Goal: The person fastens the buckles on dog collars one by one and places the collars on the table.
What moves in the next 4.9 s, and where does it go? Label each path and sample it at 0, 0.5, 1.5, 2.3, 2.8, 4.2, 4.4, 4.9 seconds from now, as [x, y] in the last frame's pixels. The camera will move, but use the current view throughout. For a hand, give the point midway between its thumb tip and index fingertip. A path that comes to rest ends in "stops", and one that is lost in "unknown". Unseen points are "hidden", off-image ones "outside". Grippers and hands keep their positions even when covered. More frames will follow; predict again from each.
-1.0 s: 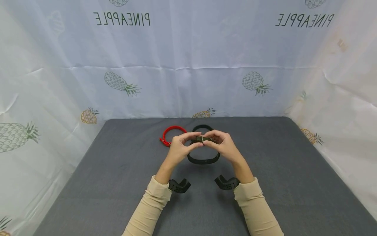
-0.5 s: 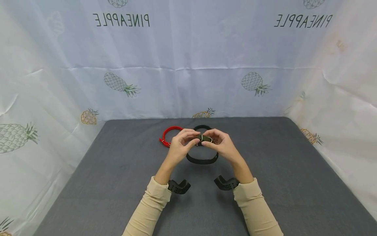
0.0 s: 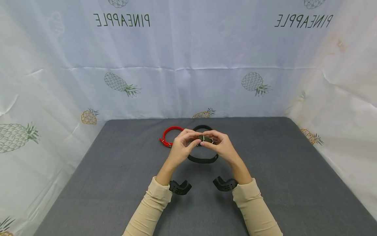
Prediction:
left hand: [201, 139] [201, 139] [187, 130] [190, 132] [199, 139] [200, 142] stops

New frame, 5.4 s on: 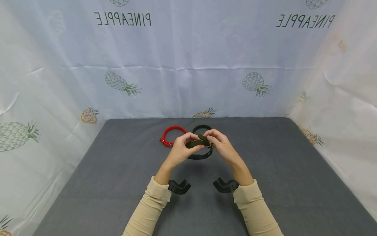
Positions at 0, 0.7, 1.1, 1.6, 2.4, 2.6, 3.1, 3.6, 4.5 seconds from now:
left hand: [202, 145] [203, 144] [204, 144] [203, 143] [202, 141] [203, 141] [202, 141] [201, 140] [192, 133]

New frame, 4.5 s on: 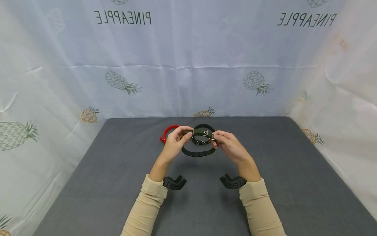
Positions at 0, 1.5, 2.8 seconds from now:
olive green dog collar: [199, 143] [229, 130] [232, 135]
left hand: [192, 133] [185, 132] [183, 131]
right hand: [213, 138] [240, 133] [237, 144]

